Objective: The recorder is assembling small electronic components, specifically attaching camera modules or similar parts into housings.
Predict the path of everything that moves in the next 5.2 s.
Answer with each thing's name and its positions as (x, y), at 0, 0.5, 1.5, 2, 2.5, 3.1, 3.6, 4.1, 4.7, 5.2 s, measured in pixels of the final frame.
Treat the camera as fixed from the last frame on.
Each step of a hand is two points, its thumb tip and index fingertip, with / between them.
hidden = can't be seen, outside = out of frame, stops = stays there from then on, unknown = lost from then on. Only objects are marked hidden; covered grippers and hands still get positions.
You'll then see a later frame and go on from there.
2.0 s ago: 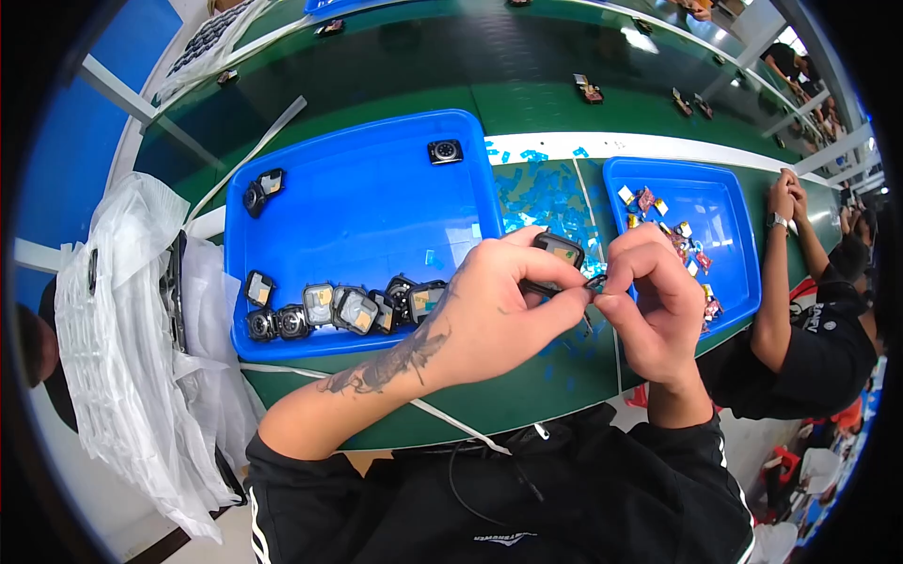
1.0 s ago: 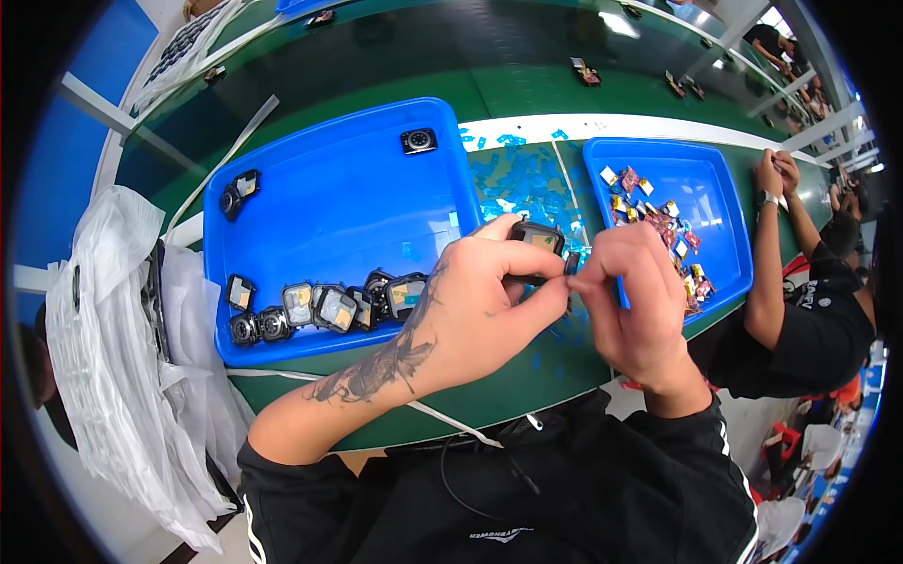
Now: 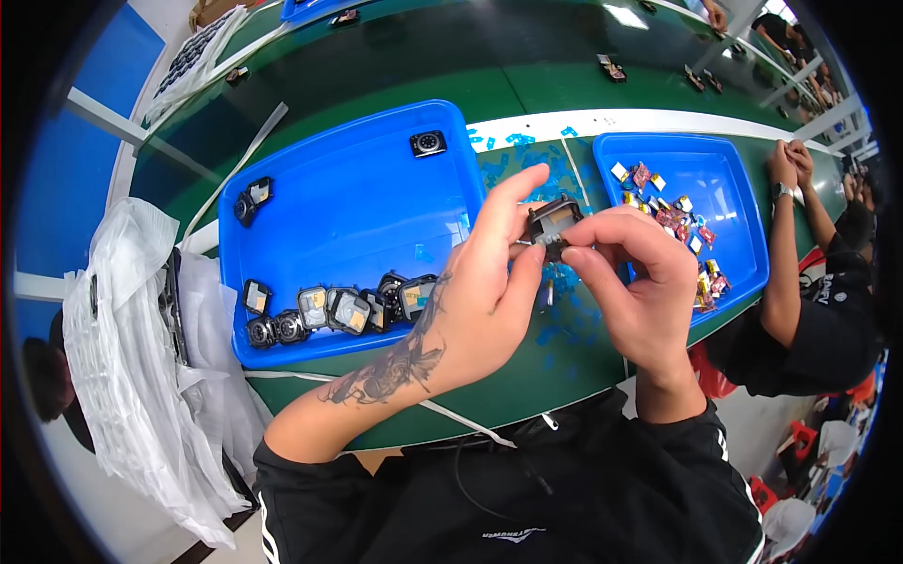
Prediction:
black watch housing: (555, 224) (560, 218) (573, 226) (564, 216) (550, 267) (580, 245) (521, 189) (539, 77) (579, 73) (579, 73)
red circuit board with battery: (552, 268) (556, 266) (583, 268) (593, 260) (583, 264) (592, 250) (523, 205) (531, 74) (572, 71) (572, 71)
black watch housing: (246, 209) (246, 209) (246, 209) (246, 209) (246, 209) (246, 209) (246, 209) (287, 187) (392, 144) (475, 181)
left hand: (538, 248)/(544, 171) (549, 256)/(551, 194) (557, 253)/(563, 194) (543, 262)/(575, 229) (553, 287)/(559, 271) (559, 277)/(580, 207) (509, 246)/(505, 167) (258, 212)/(247, 178) (392, 132)/(391, 119) (486, 190)/(476, 147)
right hand: (572, 254)/(576, 236) (568, 245)/(566, 226) (585, 219)/(604, 209) (604, 262)/(605, 246) (600, 273)/(600, 259) (574, 266)/(604, 210) (579, 192)/(586, 138) (544, 81)/(557, 67) (639, 186)/(643, 178) (642, 189)/(648, 181)

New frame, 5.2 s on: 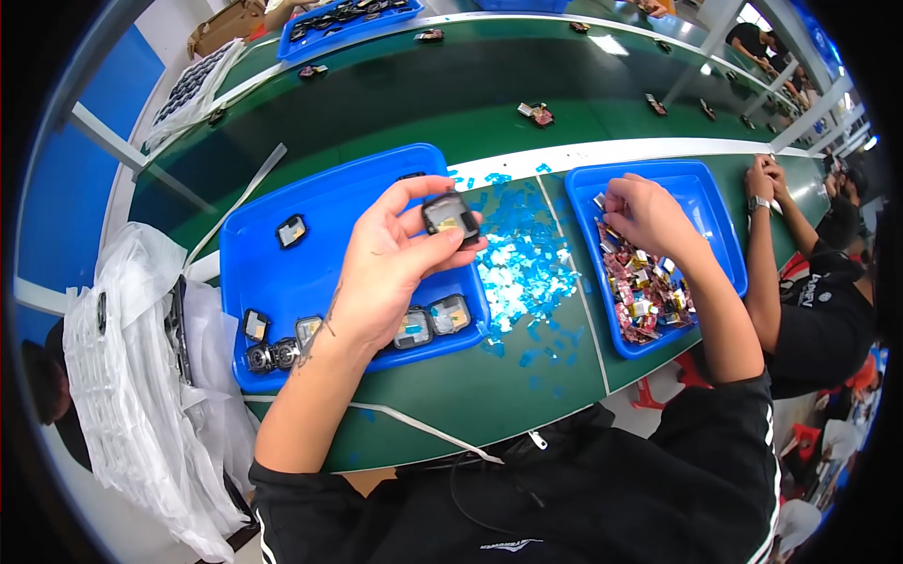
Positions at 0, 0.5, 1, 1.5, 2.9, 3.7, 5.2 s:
black watch housing: (450, 220) (418, 241) (482, 257) (473, 267) (508, 285) (488, 262) (534, 256)
red circuit board with battery: hidden (658, 240) (541, 282) (530, 303) hidden (517, 304) (545, 295)
left hand: (461, 228)/(453, 188) (420, 197)/(437, 194) (536, 300)/(532, 284) (527, 291)/(528, 283) (498, 297)/(512, 276) (492, 243)/(507, 232) (521, 280)/(524, 223)
right hand: (613, 216)/(618, 208) (649, 198)/(653, 196) (542, 264)/(544, 254) (543, 284)/(550, 280) (584, 306)/(577, 301) (526, 303)/(525, 279) (548, 263)/(573, 256)

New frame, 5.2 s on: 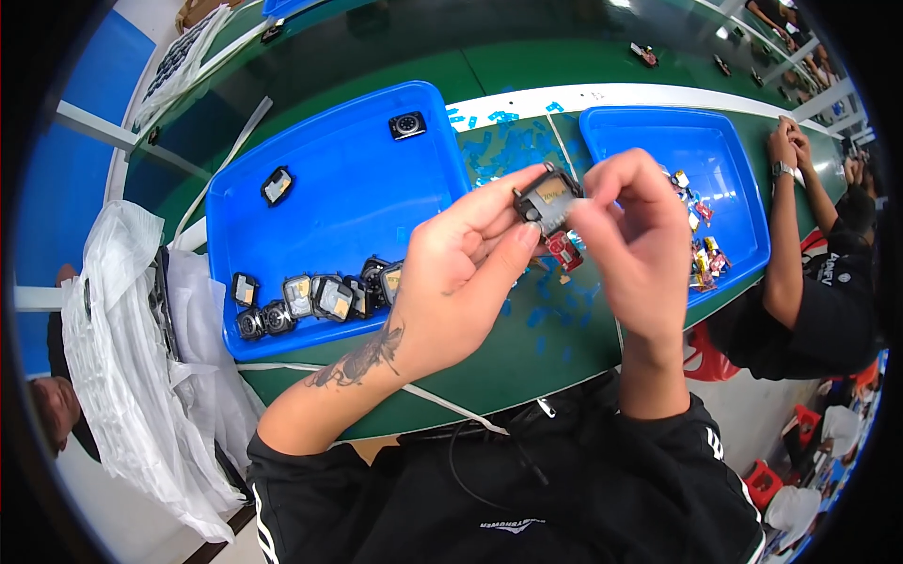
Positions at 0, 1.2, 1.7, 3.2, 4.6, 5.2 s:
black watch housing: (549, 200) (533, 225) (532, 235) (492, 47) (548, 43) (548, 43)
red circuit board with battery: (562, 250) (566, 250) (539, 258) (480, 51) (538, 43) (538, 43)
black watch housing: (277, 185) (277, 185) (277, 185) (277, 185) (359, 148) (477, 172)
left hand: (533, 231)/(537, 164) (539, 259)/(552, 243) (538, 260)/(562, 204) (441, 195)/(516, 141) (368, 142)/(360, 135) (506, 207)/(522, 175)
right hand: (565, 211)/(595, 204) (585, 258)/(600, 226) (569, 240)/(597, 186) (502, 60)/(501, 52) (657, 206)/(657, 199) (661, 229)/(658, 218)

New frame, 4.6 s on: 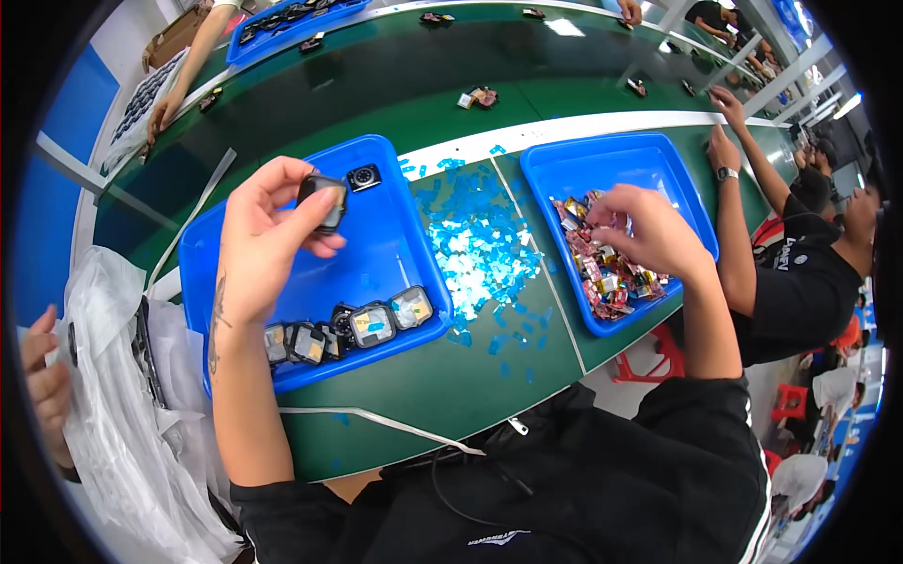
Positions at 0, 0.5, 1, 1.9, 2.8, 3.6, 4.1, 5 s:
black watch housing: (323, 202) (428, 221) (468, 256) (470, 281) (475, 246) (471, 244) (475, 257) (470, 252)
red circuit board with battery: hidden (549, 267) (489, 325) (488, 323) (469, 289) (490, 288) (501, 300) (478, 287)
left hand: (331, 196)/(323, 189) (457, 248)/(469, 218) (504, 316)/(501, 295) (513, 307)/(521, 299) (482, 280)/(485, 216) (483, 268)/(462, 191) (481, 294)/(513, 259) (494, 300)/(503, 267)
right hand: (599, 229)/(599, 223) (602, 250)/(597, 241) (529, 282)/(531, 268) (525, 297)/(514, 279) (501, 263)/(499, 252) (526, 281)/(541, 238) (540, 282)/(536, 258) (515, 280)/(527, 244)

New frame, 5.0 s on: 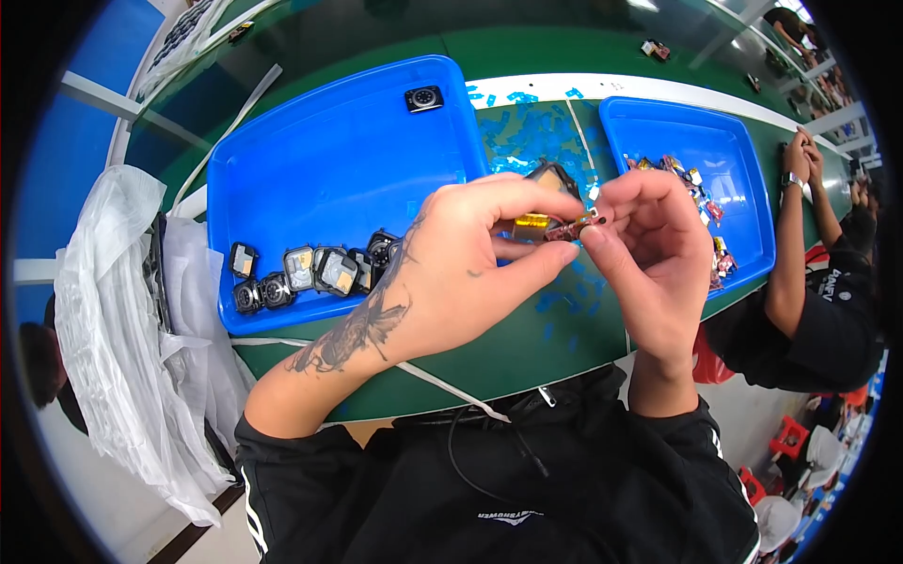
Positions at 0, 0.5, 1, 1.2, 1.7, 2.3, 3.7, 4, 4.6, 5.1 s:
black watch housing: (552, 186) (555, 203) (397, 233) (474, 106) (567, 32) (611, 20) stops
red circuit board with battery: (562, 228) (557, 220) (379, 250) (463, 114) (561, 31) (607, 17) stops
black watch housing: (337, 271) (337, 271) (337, 271) (337, 271) (362, 227) (405, 162) (481, 133) (508, 157) (525, 165) (530, 183)
red circuit board with battery: hidden hidden hidden hidden hidden hidden (654, 212) (609, 247) (578, 209) (590, 222)
left hand: (558, 252)/(572, 217) (557, 236)/(583, 172) (553, 217)/(530, 129) (485, 217)/(465, 129) (355, 251)/(350, 224) (383, 163)/(387, 150) (485, 122)/(497, 139) (529, 160)/(525, 127) (555, 222)/(556, 201) (559, 230)/(561, 209)
right hand: (584, 234)/(604, 194) (579, 219)/(613, 188) (575, 207)/(589, 142) (582, 95)/(578, 46) (576, 45)/(584, 28) (670, 176)/(670, 158) (667, 169)/(659, 162) (626, 191)/(620, 164) (594, 198)/(598, 186) (589, 179)/(586, 164)

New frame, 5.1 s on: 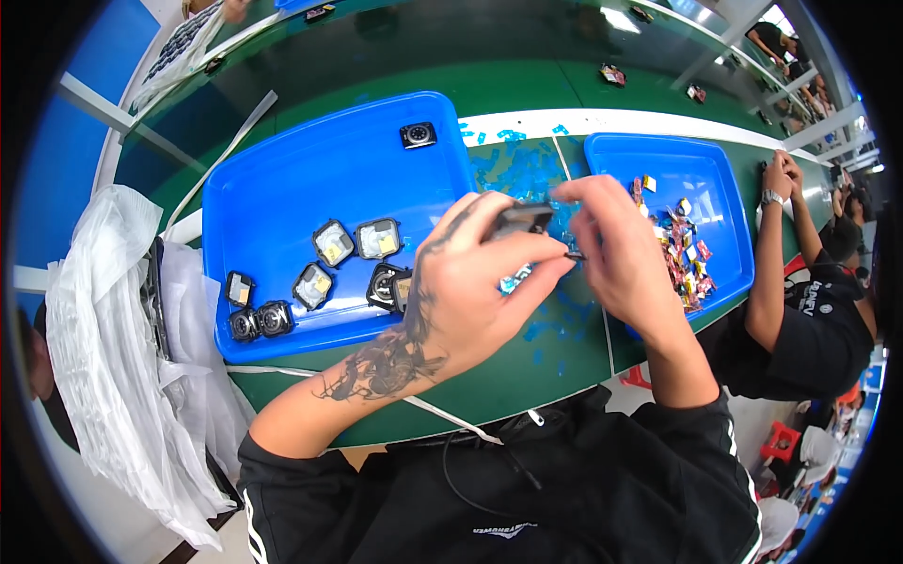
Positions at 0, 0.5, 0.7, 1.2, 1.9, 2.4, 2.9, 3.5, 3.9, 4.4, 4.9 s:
black watch housing: (519, 223) (491, 190) (505, 192) (545, 204) (546, 203) (527, 184) (539, 198) (528, 227) (531, 220) (537, 220) (520, 210)
red circuit board with battery: (574, 258) (570, 270) (540, 274) (552, 256) (539, 264) (541, 234) (550, 246) (547, 257) (541, 247) (542, 240) (527, 230)
left hand: (545, 266)/(548, 247) (494, 191)/(487, 137) (495, 194)/(518, 171) (527, 230)/(542, 183) (530, 239)/(545, 189) (520, 215)/(522, 152) (525, 236)/(548, 192) (518, 268)/(538, 247) (520, 263)/(539, 233) (525, 251)/(553, 190) (516, 239)/(525, 152)
right hand: (572, 215)/(570, 201) (584, 241)/(574, 219) (547, 240)/(532, 214) (553, 224)/(558, 210) (552, 230)/(562, 221) (566, 249)/(579, 220) (569, 252)/(575, 222) (574, 252)/(573, 242) (560, 253)/(577, 217) (551, 236)/(581, 193) (537, 224)/(555, 162)

